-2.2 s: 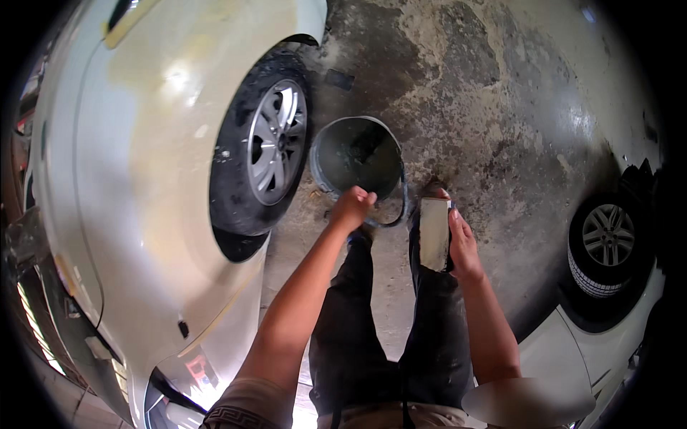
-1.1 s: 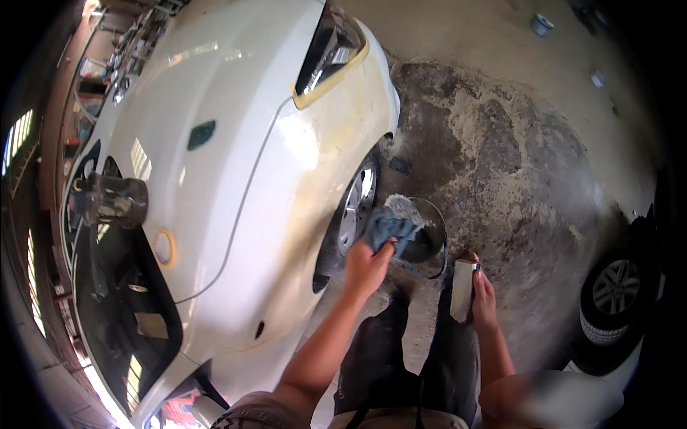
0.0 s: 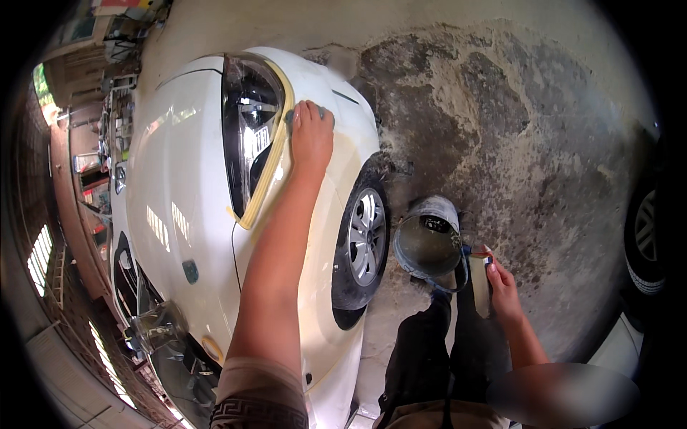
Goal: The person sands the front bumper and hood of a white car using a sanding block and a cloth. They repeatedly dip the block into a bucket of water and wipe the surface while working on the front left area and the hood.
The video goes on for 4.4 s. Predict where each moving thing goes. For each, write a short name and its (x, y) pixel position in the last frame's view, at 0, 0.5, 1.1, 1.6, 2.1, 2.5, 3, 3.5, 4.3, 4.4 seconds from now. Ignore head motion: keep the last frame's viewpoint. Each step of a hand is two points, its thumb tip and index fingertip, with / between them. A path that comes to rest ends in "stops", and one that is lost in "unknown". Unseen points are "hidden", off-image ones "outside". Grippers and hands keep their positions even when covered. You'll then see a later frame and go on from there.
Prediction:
blue-grey cloth: (294, 117) (260, 217) (239, 223) (239, 225) (239, 235) (237, 234) (235, 236) (235, 239) (226, 245) (225, 244)
red sanding block: (480, 283) (456, 278) (282, 234) (285, 243) (279, 225) (278, 222) (284, 241) (284, 220) stops
left hand: (326, 130)/(323, 113) (285, 239)/(280, 222) (238, 225)/(238, 216) (239, 227)/(235, 221) (240, 235)/(231, 230) (239, 236)/(230, 231) (237, 240)/(231, 234) (239, 244)/(234, 237) (231, 248)/(229, 243) (231, 248)/(230, 242)
right hand: (490, 265)/(481, 252) (464, 261)/(456, 243) (275, 247)/(283, 226) (275, 251)/(282, 235) (275, 241)/(280, 223) (272, 237)/(277, 220) (275, 252)/(281, 237) (276, 230)/(282, 215) (273, 236)/(279, 219) (272, 231)/(278, 213)

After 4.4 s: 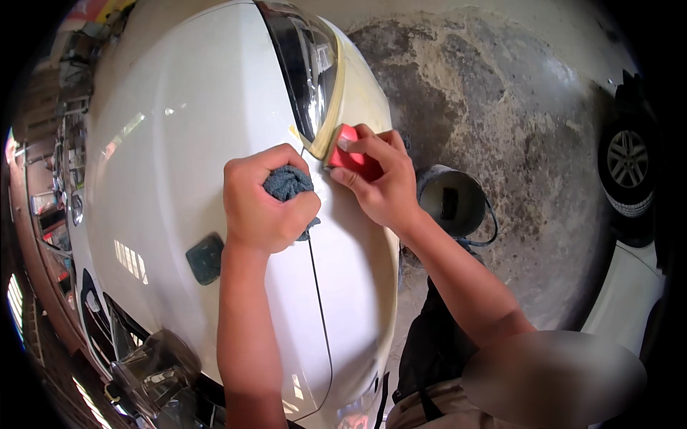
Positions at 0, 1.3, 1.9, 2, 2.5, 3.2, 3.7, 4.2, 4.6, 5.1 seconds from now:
blue-grey cloth: (288, 186) (296, 186) (299, 184) (303, 187) (308, 167) (339, 229) (327, 221) (318, 217) (341, 218) (328, 266)
red sanding block: (350, 153) (355, 148) (374, 123) (373, 186) (383, 146) (385, 233) (385, 200) (383, 184) (393, 128) (395, 158)
left hand: (300, 190)/(296, 181) (307, 192)/(302, 182) (308, 191)/(303, 179) (312, 192)/(307, 178) (318, 191)/(314, 169) (338, 240)/(337, 226) (335, 236)/(329, 220) (331, 228)/(325, 215) (354, 230)/(344, 222) (345, 267)/(334, 265)
right hand: (337, 175)/(346, 148) (340, 168)/(353, 140) (360, 133)/(374, 120) (360, 199)/(374, 177) (371, 152)/(383, 143) (371, 244)/(387, 227) (374, 211)/(386, 193) (369, 193)/(379, 178) (382, 129)/(394, 126) (384, 155)/(396, 150)

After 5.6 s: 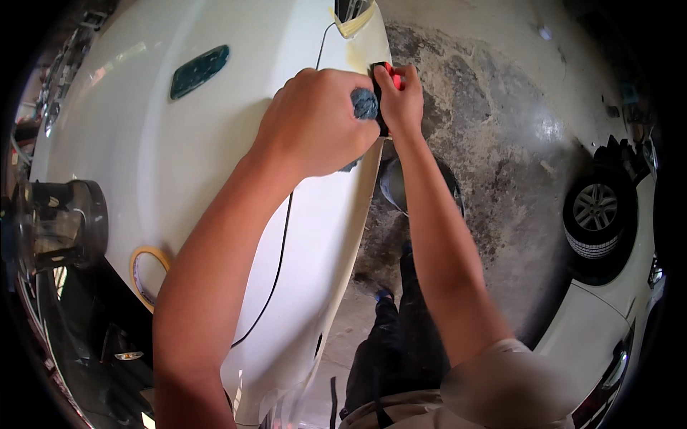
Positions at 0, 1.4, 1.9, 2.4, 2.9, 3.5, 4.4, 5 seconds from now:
blue-grey cloth: (364, 105) (361, 73) (345, 81) (339, 84) (343, 80) (355, 105) (340, 129) (346, 127)
red sanding block: (388, 82) (390, 74) (382, 91) (371, 112) (384, 101) (349, 220) (347, 203) (349, 209)
left hand: (357, 123)/(350, 111) (358, 94)/(346, 83) (347, 96)/(334, 89) (344, 100)/(329, 94) (346, 96)/(331, 89) (358, 124)/(351, 97) (337, 149)/(330, 134) (347, 145)/(337, 132)
right hand: (378, 72)/(390, 80) (376, 70)/(387, 71) (367, 84)/(380, 91) (352, 110)/(367, 104) (373, 99)/(381, 98) (335, 225)/(352, 207) (330, 207)/(352, 188) (331, 214)/(354, 197)

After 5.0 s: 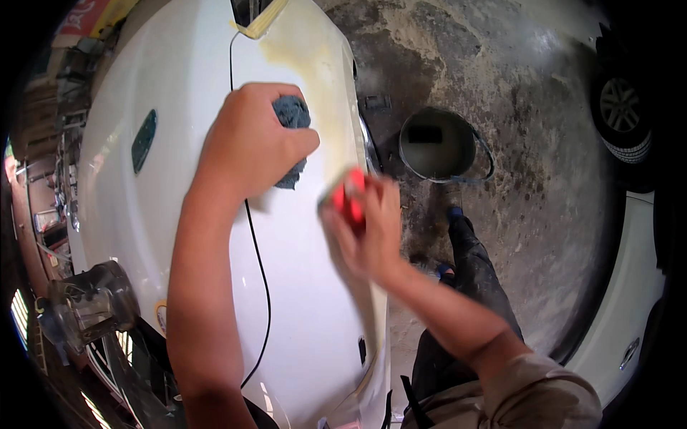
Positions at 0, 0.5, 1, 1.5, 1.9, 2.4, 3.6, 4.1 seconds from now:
blue-grey cloth: (291, 116) (287, 118) (308, 129) (421, 153) (459, 165) hidden hidden hidden
red sanding block: (347, 198) (350, 213) (372, 66) (487, 198) (526, 170) (497, 187) (447, 142) (433, 137)
left hand: (299, 134)/(287, 125) (297, 136)/(281, 125) (308, 122)/(299, 119) (360, 97)/(356, 93) (456, 150)/(445, 152) (458, 141)/(451, 141) outside outside
right hand: (329, 211)/(348, 184) (328, 230)/(348, 202) (364, 61)/(378, 65) (478, 182)/(478, 183) (524, 148)/(520, 149) (496, 189)/(491, 180) (444, 148)/(443, 142) (436, 144)/(427, 133)

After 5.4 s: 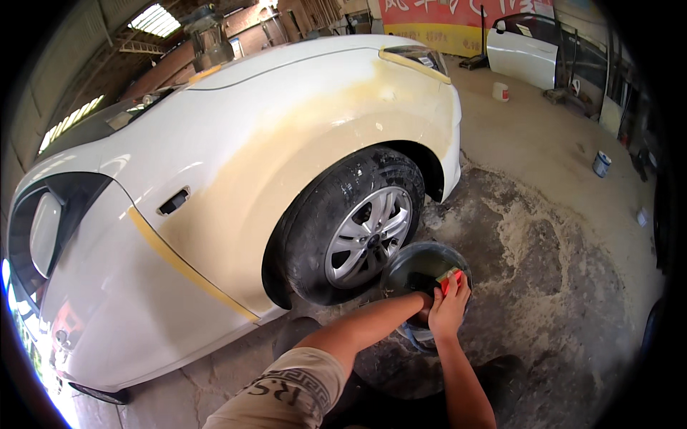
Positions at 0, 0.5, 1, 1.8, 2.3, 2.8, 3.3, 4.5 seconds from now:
blue-grey cloth: hidden (397, 228) (226, 92) (190, 104) (210, 101) (214, 93) (210, 102) (222, 96)
red sanding block: (450, 282) (443, 281) (436, 284) (448, 282) (279, 145) (269, 157) (274, 160) (385, 89)
left hand: (437, 315)/(439, 309) (405, 187)/(400, 203) (239, 67)/(221, 77) (203, 124)/(188, 99) (206, 122)/(204, 93) (211, 114)/(210, 90) (206, 114)/(204, 92) (215, 115)/(212, 88)
right hand: (439, 290)/(452, 273) (430, 289)/(442, 271) (425, 293)/(436, 274) (442, 288)/(450, 269) (266, 146)/(289, 127) (258, 155)/(279, 146) (262, 157)/(281, 148) (366, 80)/(384, 83)

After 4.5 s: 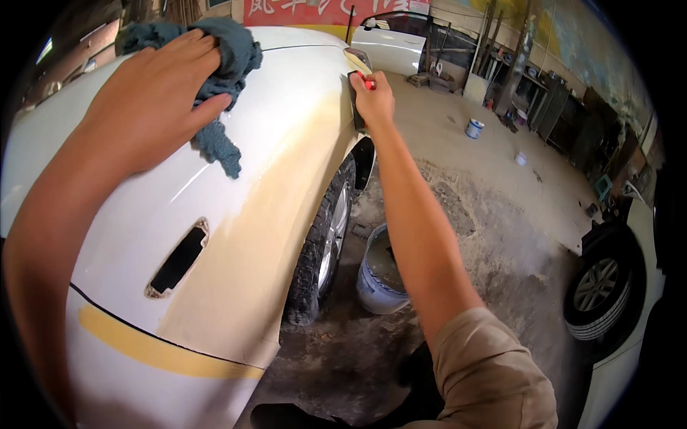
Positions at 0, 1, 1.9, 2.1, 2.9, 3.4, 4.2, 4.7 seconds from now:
blue-grey cloth: (225, 66) (215, 112) (210, 119) (212, 124) (211, 127) (220, 131) (215, 119) (217, 121)
red sanding block: (362, 90) (310, 114) (320, 97) (253, 231) (324, 108) (328, 114) (302, 144) (285, 169)
left hand: (208, 96)/(200, 53) (217, 91)/(197, 75) (213, 81)/(196, 72) (216, 88)/(202, 74) (219, 87)/(199, 74) (220, 85)/(199, 71) (220, 103)/(204, 79) (218, 96)/(203, 76)
right hand: (347, 80)/(357, 84) (296, 105)/(323, 107) (302, 77)/(325, 85) (233, 209)/(265, 188) (310, 92)/(332, 97) (309, 97)/(333, 100) (283, 140)/(310, 130) (268, 159)/(298, 145)

